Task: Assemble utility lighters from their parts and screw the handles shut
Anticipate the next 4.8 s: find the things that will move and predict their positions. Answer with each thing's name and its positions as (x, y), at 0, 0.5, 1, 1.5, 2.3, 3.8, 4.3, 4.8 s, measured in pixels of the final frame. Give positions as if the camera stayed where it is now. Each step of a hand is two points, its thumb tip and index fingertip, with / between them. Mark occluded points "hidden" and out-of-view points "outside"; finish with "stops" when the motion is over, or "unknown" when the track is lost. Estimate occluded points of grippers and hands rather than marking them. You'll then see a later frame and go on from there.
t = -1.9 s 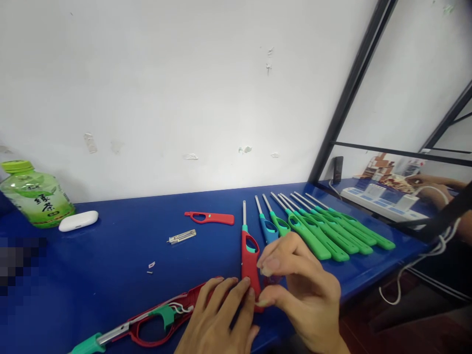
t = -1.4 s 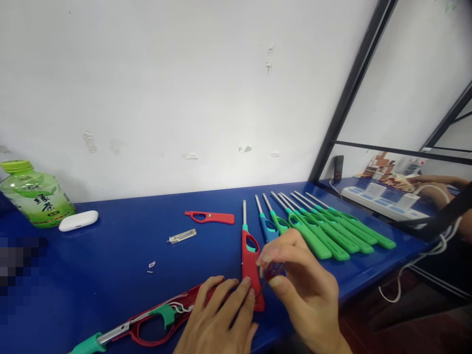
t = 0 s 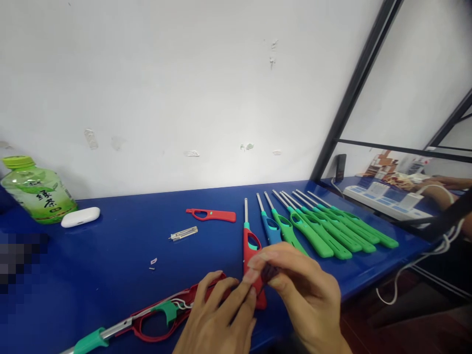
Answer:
assembled red utility lighter: (250, 259) (251, 260) (250, 260) (254, 260) (258, 280) stops
purple-handled screwdriver: (267, 273) (270, 276) (273, 281) (273, 276) (292, 254) (192, 260) stops
left hand: (252, 309)/(262, 290) (252, 309)/(261, 291) (252, 308)/(260, 289) (257, 310)/(261, 289) (183, 297)/(197, 278) (129, 276)/(145, 265) (148, 256)/(157, 260) (151, 254)/(153, 265)
right hand: (271, 275)/(262, 260) (259, 280)/(264, 267) (264, 291)/(264, 269) (269, 277)/(263, 268) (303, 235)/(307, 215) (201, 241)/(197, 239) (187, 235)/(185, 228) (197, 235)/(191, 239)

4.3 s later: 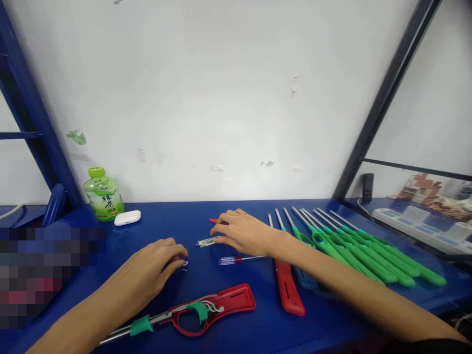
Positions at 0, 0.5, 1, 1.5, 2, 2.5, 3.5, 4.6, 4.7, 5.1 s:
clear fuel tank: (210, 241) (215, 245) (215, 249) (216, 247) (218, 250) (218, 254) (224, 239) (240, 276) (241, 279) (237, 286)
small white plastic lever: (185, 263) (190, 259) (196, 254) (203, 248) (207, 251) (210, 253) (215, 241) (224, 281) (225, 284) (221, 291)
left hand: (182, 257)/(187, 262) (183, 255)/(183, 266) (191, 252)/(194, 256) (205, 245)/(203, 246) (202, 244)/(200, 237) (208, 245)/(197, 255) (186, 248)/(190, 247) (209, 290)/(209, 305) (208, 290)/(208, 307) (208, 283)/(206, 297)
right hand: (214, 241)/(212, 235) (222, 244)/(217, 247) (216, 251)/(214, 247) (213, 252)/(210, 247) (213, 255)/(211, 251) (217, 254)/(213, 251) (220, 244)/(218, 247) (234, 288)/(227, 280) (234, 292)/(230, 286) (230, 299)/(226, 293)

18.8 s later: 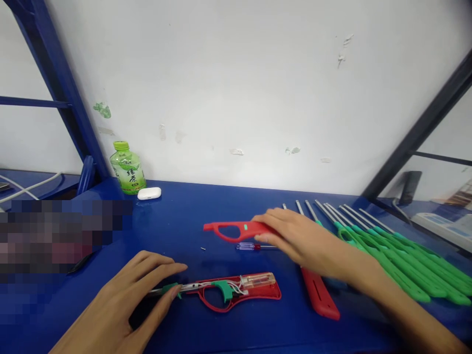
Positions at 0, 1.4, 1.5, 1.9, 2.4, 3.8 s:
red handle cover: (248, 230) (239, 289) stops
left hand: (176, 289)/(180, 268) (182, 303)/(192, 279) (183, 303)/(194, 281) (183, 302)/(193, 281) (184, 303)/(202, 278) (181, 296)/(190, 282)
right hand: (256, 239)/(251, 230) (252, 296)/(241, 268) (251, 296)/(241, 269) (253, 298)/(236, 271) (242, 282)/(247, 297) (234, 307)/(232, 281)

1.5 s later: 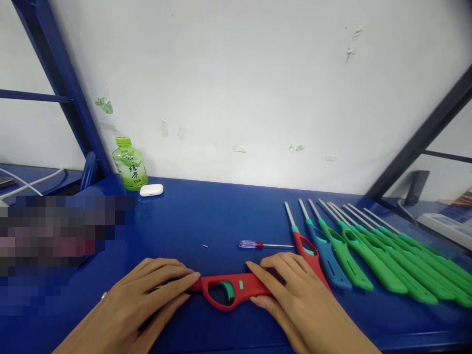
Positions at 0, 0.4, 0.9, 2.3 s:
right hand: (255, 295)/(244, 267) (256, 297)/(239, 269) (245, 281)/(250, 296) (237, 305)/(235, 279)

